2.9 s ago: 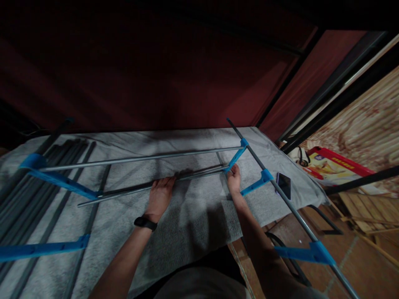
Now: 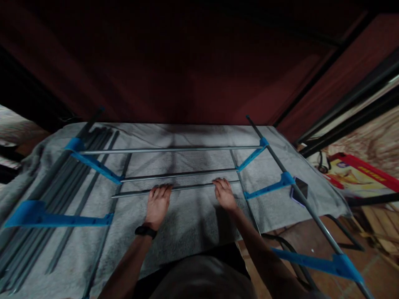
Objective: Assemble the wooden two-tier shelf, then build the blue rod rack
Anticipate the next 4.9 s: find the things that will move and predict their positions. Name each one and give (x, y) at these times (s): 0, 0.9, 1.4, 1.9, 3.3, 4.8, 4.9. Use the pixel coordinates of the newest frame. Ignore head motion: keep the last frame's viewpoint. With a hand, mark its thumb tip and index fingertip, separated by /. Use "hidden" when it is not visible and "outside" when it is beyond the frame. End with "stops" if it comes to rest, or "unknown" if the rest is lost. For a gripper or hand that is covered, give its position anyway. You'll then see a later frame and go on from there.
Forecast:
left hand: (168, 195)/(173, 187) (170, 198)/(175, 190) (161, 200)/(167, 188) (150, 199)/(157, 192) (152, 198)/(156, 189) (154, 198)/(160, 188) (154, 198)/(160, 188)
right hand: (217, 189)/(212, 183) (214, 192)/(211, 185) (211, 193)/(207, 186) (211, 192)/(208, 186) stops

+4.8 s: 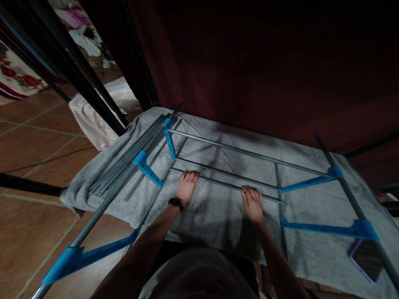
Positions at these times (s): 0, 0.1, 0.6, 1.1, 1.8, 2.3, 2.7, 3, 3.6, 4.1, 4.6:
left hand: (194, 180)/(200, 175) (194, 181)/(200, 174) (193, 181)/(199, 173) (174, 161)/(168, 152) (174, 155)/(174, 151) (175, 162)/(171, 148) (182, 177)/(182, 167) (189, 179)/(192, 174) stops
right hand: (243, 195)/(241, 188) (243, 195)/(241, 188) (238, 195)/(235, 187) (235, 194)/(233, 186) (234, 193)/(231, 185) (239, 191)/(234, 186) (237, 193)/(235, 188) (234, 193)/(231, 187) (233, 193)/(229, 186) stops

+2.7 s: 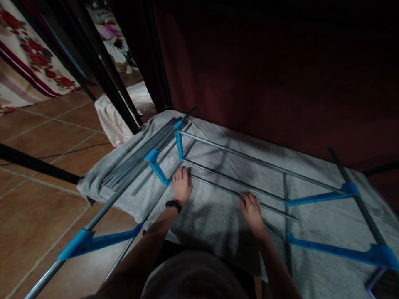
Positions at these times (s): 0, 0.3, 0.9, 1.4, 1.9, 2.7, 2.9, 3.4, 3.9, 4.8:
gray metal rod: (234, 194) (233, 193) (233, 193) (233, 193) (231, 191) (236, 183) (236, 182) (236, 183) (224, 186) (226, 176)
left hand: (188, 178)/(188, 168) (194, 181)/(198, 176) (195, 181)/(200, 177) (196, 183)/(201, 178) (194, 181)/(200, 177) (187, 180)/(187, 170) stops
right hand: (242, 200)/(239, 195) (238, 200)/(236, 193) (237, 199)/(233, 192) (236, 199)/(233, 193) (236, 198)/(231, 191) (240, 190)/(237, 184) (240, 189)/(236, 183) (239, 191)/(235, 186) (229, 192)/(227, 188) (232, 182)/(228, 177)

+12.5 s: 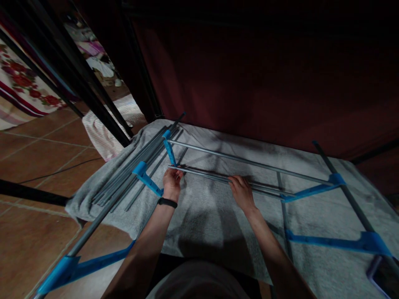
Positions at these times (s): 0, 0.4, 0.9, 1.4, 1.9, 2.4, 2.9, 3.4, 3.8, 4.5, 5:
right hand: (231, 184)/(227, 180) (231, 183)/(226, 179) (228, 188)/(223, 183) (248, 197)/(242, 192) (248, 194)/(241, 186) (292, 202)/(304, 197) (291, 200)/(295, 192) (290, 199)/(294, 192) (290, 199)/(294, 193) stops

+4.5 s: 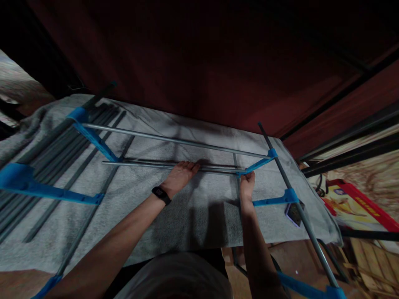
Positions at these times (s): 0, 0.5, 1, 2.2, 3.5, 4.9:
gray metal rod: (182, 168) (183, 169) (184, 169) (184, 167) (180, 170) (191, 177)
left hand: (191, 172)/(199, 167) (191, 172)/(200, 167) (191, 172)/(200, 167) (194, 172)/(201, 167) (195, 174)/(198, 171) (154, 178)/(154, 167)

